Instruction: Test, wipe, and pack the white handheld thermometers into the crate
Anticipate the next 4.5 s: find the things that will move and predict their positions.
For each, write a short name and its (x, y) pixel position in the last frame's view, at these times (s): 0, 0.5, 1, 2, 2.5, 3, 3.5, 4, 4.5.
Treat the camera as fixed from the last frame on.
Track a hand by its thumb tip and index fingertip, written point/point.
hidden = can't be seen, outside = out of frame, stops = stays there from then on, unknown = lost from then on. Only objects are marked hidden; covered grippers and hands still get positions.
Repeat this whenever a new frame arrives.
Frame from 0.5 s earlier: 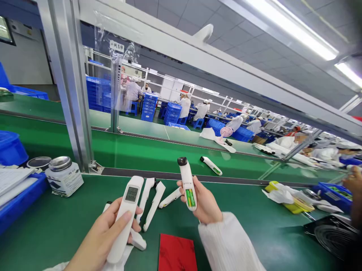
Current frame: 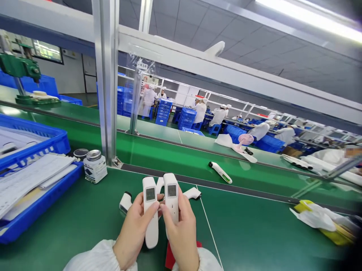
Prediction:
white handheld thermometer: (150, 212) (149, 225) (158, 219) (147, 211) (141, 218) (149, 216) stops
white handheld thermometer: (172, 202) (169, 230) (177, 232) (170, 210) (177, 226) (173, 225) (170, 226) (169, 225) (171, 222)
white handheld thermometer: (221, 172) (221, 172) (212, 172) (216, 212) stops
left hand: (157, 197)/(156, 191) (161, 207)/(161, 204) (169, 221)/(168, 212) (161, 221)/(158, 206) (154, 200)/(149, 199) (148, 195)/(162, 203) (156, 208)/(161, 204) (146, 194)/(164, 206) (145, 194)/(163, 206)
right hand: (166, 203)/(175, 182) (202, 180)/(205, 174) (214, 172)/(217, 175) (156, 225)/(154, 207) (172, 211)/(166, 215) (182, 204)/(160, 209) (182, 204)/(160, 204) (183, 205)/(161, 211) (181, 205)/(161, 206)

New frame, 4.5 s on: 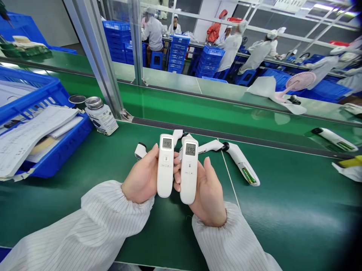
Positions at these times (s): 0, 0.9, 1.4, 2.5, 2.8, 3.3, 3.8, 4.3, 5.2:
white handheld thermometer: (165, 166) (163, 167) (164, 167) (165, 162) (163, 162) (157, 169) (159, 167) (156, 162) (148, 161)
white handheld thermometer: (189, 170) (187, 170) (184, 170) (191, 165) (190, 164) (185, 169) (183, 164) (180, 160) (186, 173)
left hand: (160, 145)/(182, 156) (163, 146)/(173, 150) (162, 146)/(173, 152) (160, 145)/(182, 155) (158, 144)/(178, 155) (157, 144)/(174, 163) (161, 148)/(172, 159) (156, 144)/(165, 153) (158, 146)/(156, 140)
right hand: (204, 155)/(180, 156) (191, 161)/(180, 159) (189, 161)/(178, 154) (213, 155)/(188, 147) (208, 155)/(186, 148) (183, 173)/(197, 142) (188, 153)/(186, 141) (190, 145)/(181, 149) (202, 157)/(193, 147)

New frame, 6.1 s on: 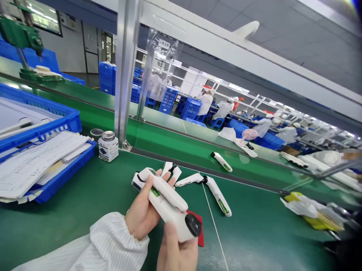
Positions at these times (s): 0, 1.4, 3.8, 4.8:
white handheld thermometer: (165, 190) (198, 255) hidden hidden
white handheld thermometer: (173, 215) (208, 236) hidden hidden
white handheld thermometer: (137, 182) (137, 182) (137, 182) (149, 178)
white handheld thermometer: (222, 161) (222, 161) (222, 161) (193, 183)
left hand: (153, 176)/(159, 171) (227, 249)/(213, 227) (179, 211)/(186, 207) (149, 161)/(149, 153)
right hand: (167, 223)/(183, 210) (187, 264)/(213, 240) (195, 160)/(196, 156) (197, 176)/(190, 177)

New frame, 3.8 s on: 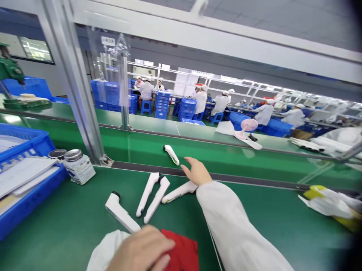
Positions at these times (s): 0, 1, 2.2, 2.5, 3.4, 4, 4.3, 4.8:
white handheld thermometer: (122, 215) (120, 198) (140, 209) (129, 211) (132, 219) (131, 215) stops
white handheld thermometer: (172, 154) (175, 197) (164, 214) (159, 219) (154, 219) stops
left hand: (155, 241)/(167, 232) (112, 179)/(117, 168) (134, 218)/(142, 205) (130, 197)/(135, 203) (128, 193)/(144, 206) (128, 192)/(141, 205) (128, 192)/(142, 205) (129, 193)/(145, 202)
right hand: (183, 166)/(185, 160) (175, 189)/(166, 191) (145, 227)/(155, 207) (143, 219)/(145, 214) (167, 202)/(144, 209) (166, 201)/(143, 208) (167, 202)/(143, 209) (165, 202)/(146, 205)

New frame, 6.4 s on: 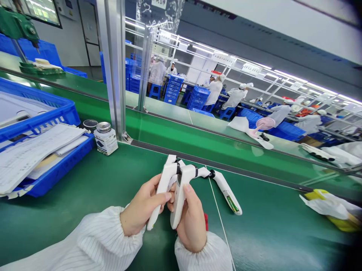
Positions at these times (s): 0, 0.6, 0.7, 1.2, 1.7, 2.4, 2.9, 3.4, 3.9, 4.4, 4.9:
white handheld thermometer: (161, 194) (144, 194) (126, 190) (84, 189) (83, 190) (85, 188) (87, 191) (89, 193) (88, 193) (90, 195) (86, 194)
white handheld thermometer: (180, 196) (159, 194) (141, 189) (100, 183) (97, 183) (99, 186) (101, 190) (103, 191) (102, 192) (104, 194) (101, 191)
white wiping cloth: (137, 234) (137, 234) (137, 234) (121, 146) (102, 128) (110, 165) (112, 171) (115, 170) (112, 182) (121, 163) (136, 168)
left hand: (175, 191)/(174, 184) (159, 194)/(154, 178) (141, 186)/(139, 171) (97, 171)/(104, 166) (91, 169)/(100, 166) (97, 174)/(102, 169) (100, 177)/(104, 174) (103, 178)/(108, 171) (104, 179)/(108, 174) (105, 180)/(110, 174) (100, 175)/(109, 170)
right hand: (185, 182)/(174, 188) (169, 179)/(158, 171) (154, 191)/(150, 178) (123, 144)/(116, 144) (110, 128)/(100, 128) (115, 173)/(98, 164) (117, 174)/(102, 166) (124, 171)/(110, 162) (121, 179)/(106, 170) (129, 164)/(115, 152) (141, 172)/(131, 160)

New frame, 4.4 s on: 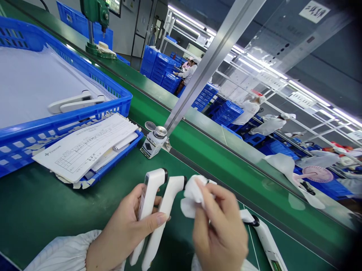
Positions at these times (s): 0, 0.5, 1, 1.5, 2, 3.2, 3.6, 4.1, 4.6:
white wiping cloth: (193, 196) (191, 196) (170, 199) (168, 200) (173, 204) (197, 199) (178, 198) (187, 209) (173, 210)
left hand: (167, 206)/(161, 191) (165, 200)/(160, 186) (165, 202)/(160, 185) (165, 204)/(160, 190) (167, 208)/(162, 192) (167, 204)/(160, 187) (168, 207)/(160, 192) (170, 210)/(165, 193) (168, 210)/(163, 195)
right hand: (202, 200)/(191, 181) (198, 205)/(189, 185) (178, 201)/(168, 188) (178, 203)/(167, 192) (181, 210)/(171, 197) (202, 201)/(193, 191) (182, 207)/(172, 195) (196, 207)/(187, 199) (181, 213)/(171, 199)

